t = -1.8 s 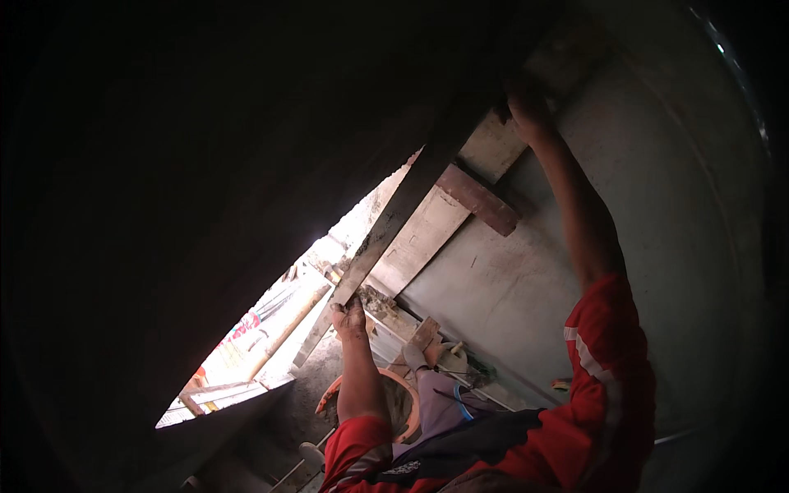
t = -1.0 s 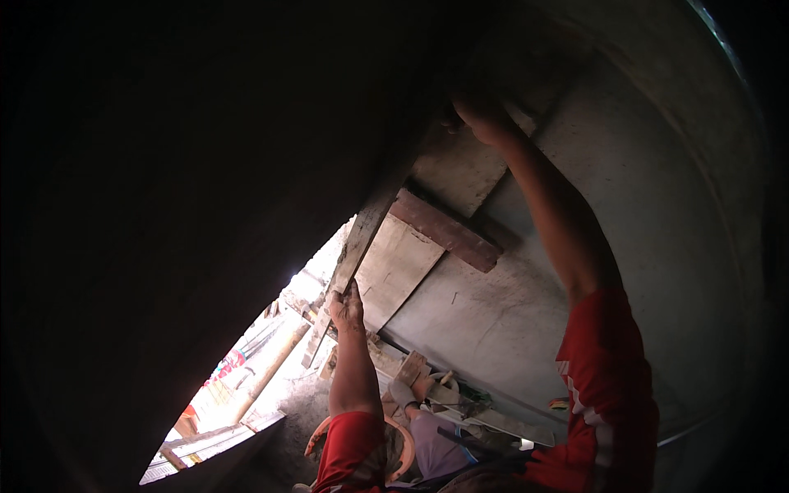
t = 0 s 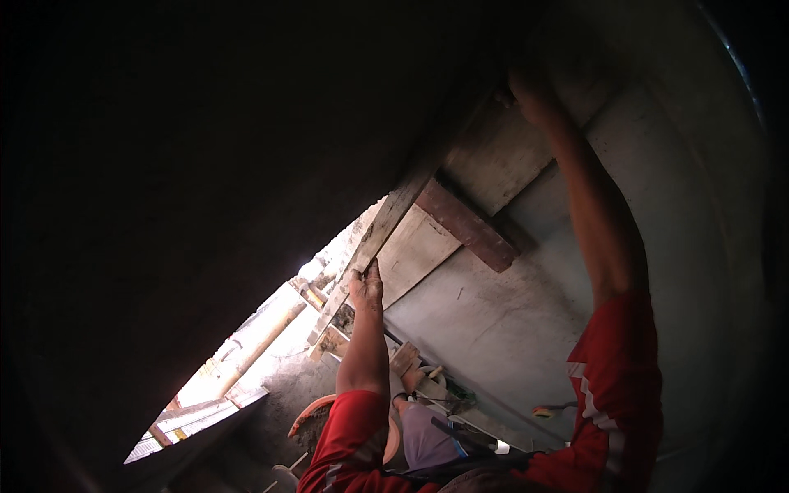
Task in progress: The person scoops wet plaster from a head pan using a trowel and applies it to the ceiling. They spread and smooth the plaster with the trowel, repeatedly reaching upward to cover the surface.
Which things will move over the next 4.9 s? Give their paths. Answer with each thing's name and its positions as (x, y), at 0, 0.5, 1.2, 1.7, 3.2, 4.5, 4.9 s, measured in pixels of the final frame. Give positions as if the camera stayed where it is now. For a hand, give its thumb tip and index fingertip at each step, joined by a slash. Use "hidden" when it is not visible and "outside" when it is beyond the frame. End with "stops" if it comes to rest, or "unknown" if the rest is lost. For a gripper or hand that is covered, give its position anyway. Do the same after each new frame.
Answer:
long plaster-smeared screed bar: (413, 184) (415, 189) (407, 192) (419, 185) (358, 226) (331, 256) (315, 254)
left hand: (353, 269)/(359, 259) (350, 275)/(357, 267) (340, 281)/(345, 270) (360, 269)/(364, 261) (309, 311)/(312, 300) (312, 332)/(310, 324) (303, 333)/(299, 329)
right hand: (505, 62)/(497, 71) (502, 54)/(493, 75) (501, 66)/(492, 85) (500, 52)/(492, 69) (442, 66)/(433, 94) (399, 92)/(403, 104) (383, 69)/(384, 94)

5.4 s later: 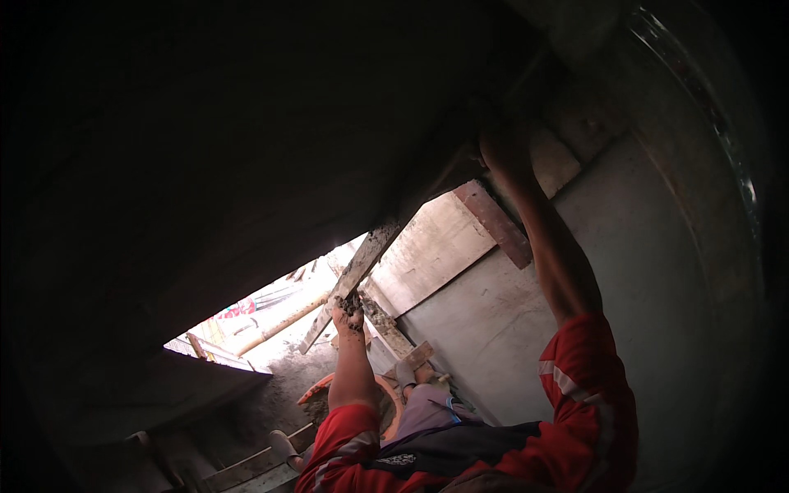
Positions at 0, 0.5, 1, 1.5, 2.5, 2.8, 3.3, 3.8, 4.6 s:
long plaster-smeared screed bar: (398, 213) (396, 218) (393, 221) (371, 224) (348, 236) (288, 251) (348, 249) (348, 297) (331, 331)
left hand: (346, 293)/(348, 286) (350, 299)/(349, 293) (351, 301)/(347, 293) (334, 306)/(331, 301) (320, 309)/(319, 300) (283, 322)/(281, 311) (305, 329)/(315, 324) (294, 376)/(291, 384) (307, 384)/(290, 377)
right hand: (476, 101)/(473, 112) (470, 106)/(468, 124) (473, 109)/(470, 128) (468, 114)/(458, 121) (408, 122)/(404, 113) (294, 139)/(308, 114) (392, 194)/(406, 170) (348, 285)/(360, 266) (341, 328)/(340, 311)

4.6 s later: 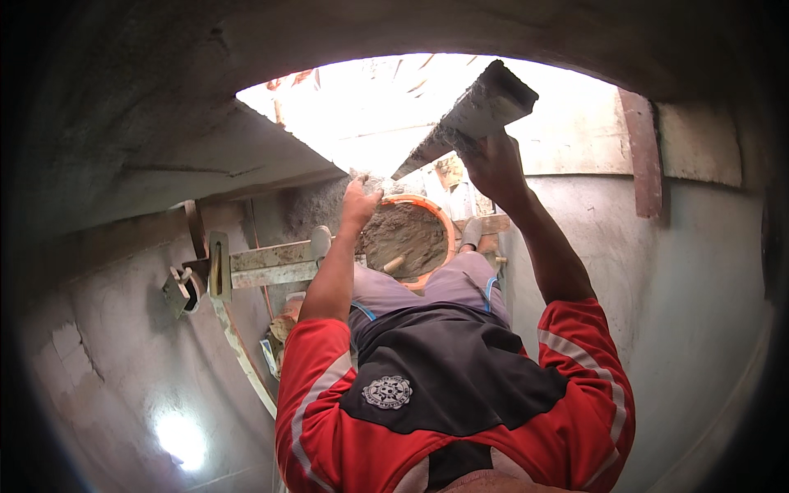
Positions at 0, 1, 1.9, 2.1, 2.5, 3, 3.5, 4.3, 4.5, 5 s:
long plaster-smeared screed bar: (443, 138) (326, 177) (311, 203) (317, 199) (329, 183) (423, 120) (552, 84) (646, 135) (621, 118) (624, 103)
left hand: (379, 191)/(364, 177) (349, 185)/(320, 178) (329, 234)/(311, 231) (335, 231)/(321, 229) (353, 216)/(325, 206) (419, 155)/(408, 130) (571, 128)/(576, 107) (571, 130)/(552, 119) (547, 131)/(546, 148) (542, 112)/(553, 111)
right hand: (457, 140)/(464, 122) (311, 179)/(303, 171) (323, 200)/(320, 196) (327, 198)/(325, 192) (347, 188)/(346, 175) (437, 144)/(456, 108) (514, 127)/(543, 114) (677, 113)/(677, 115) (681, 112)/(681, 111) (684, 104)/(685, 103)

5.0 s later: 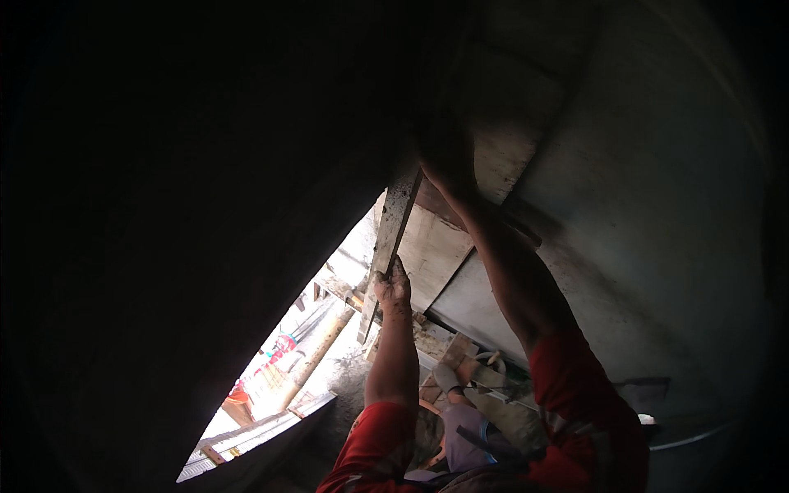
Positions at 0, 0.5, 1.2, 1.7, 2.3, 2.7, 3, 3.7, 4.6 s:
long plaster-smeared screed bar: (402, 192) (405, 178) (409, 170) (411, 176) (419, 181) (416, 180) (416, 181) (417, 184) (405, 190)
left hand: (374, 268)/(381, 256) (382, 252)/(386, 241) (394, 246)/(394, 241) (386, 258)/(392, 248) (389, 267)/(394, 256) (384, 262)/(390, 249) (388, 264)/(394, 250) (380, 270)/(386, 257) (383, 272)/(379, 264)
right hand: (419, 126)/(421, 118) (420, 104)/(423, 88) (423, 73)/(427, 59) (421, 80)/(427, 70) (428, 84)/(430, 74) (445, 75)/(445, 68) (434, 78)/(433, 72) (442, 90)/(441, 80) (426, 88)/(425, 77)

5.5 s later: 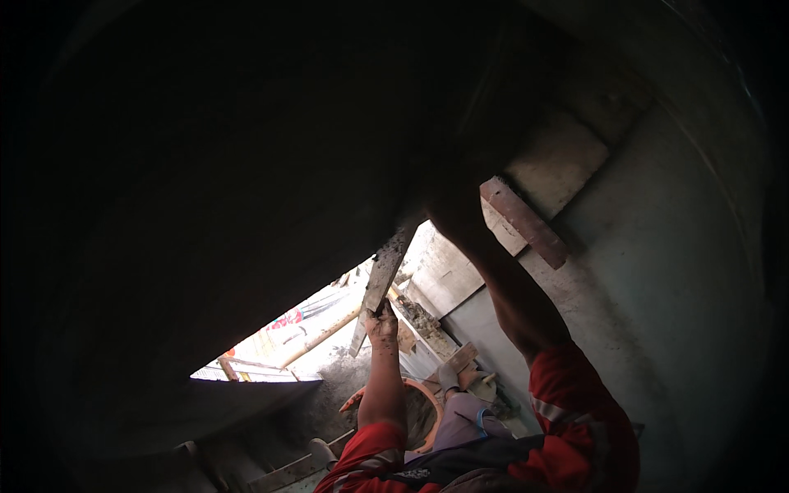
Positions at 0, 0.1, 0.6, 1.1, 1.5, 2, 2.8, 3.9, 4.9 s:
long plaster-smeared screed bar: (399, 239) (385, 247) (429, 229) (470, 198) (471, 191) (466, 192) (441, 214) (385, 249) (358, 272)
left hand: (367, 302)/(368, 291) (360, 308)/(363, 298) (386, 299)/(387, 288) (414, 267)/(423, 257) (425, 259)/(434, 249) (424, 257)/(430, 251) (412, 278)/(412, 267) (366, 305)/(369, 293) (342, 322)/(343, 310)
right hand: (416, 178)/(414, 155) (396, 185)/(391, 172) (462, 171)/(470, 145) (506, 117)/(514, 104) (510, 111)/(513, 101) (497, 104)/(506, 87) (476, 136)/(479, 114) (399, 185)/(402, 158) (350, 194)/(355, 159)

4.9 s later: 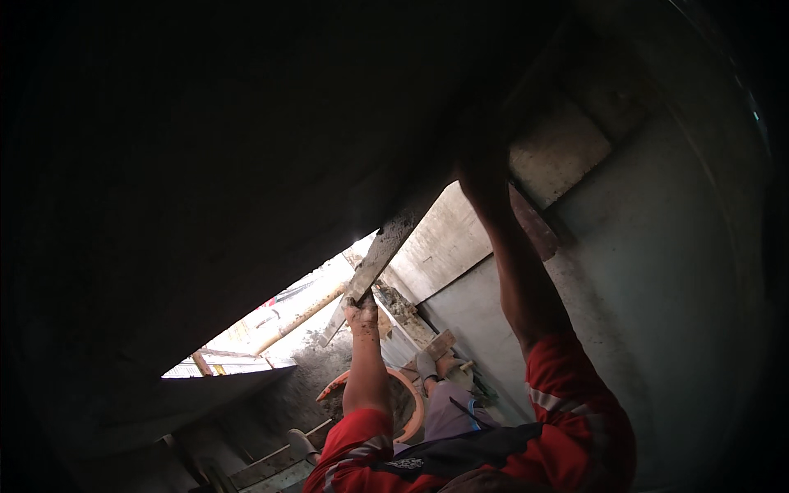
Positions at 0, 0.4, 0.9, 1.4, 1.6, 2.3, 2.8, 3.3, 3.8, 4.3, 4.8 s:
long plaster-smeared screed bar: (406, 219) (406, 220) (389, 223) (372, 230) (357, 243) (305, 280) (284, 280) (404, 235) (388, 224) (317, 266) (317, 273)
left hand: (349, 290)/(352, 278) (339, 298)/(342, 286) (331, 308)/(333, 296) (313, 318)/(317, 305) (306, 324)/(309, 311) (296, 333)/(298, 320) (286, 340)/(287, 329) (338, 304)/(342, 291) (329, 301)/(333, 287) (298, 328)/(301, 316) (300, 328)/(302, 315)

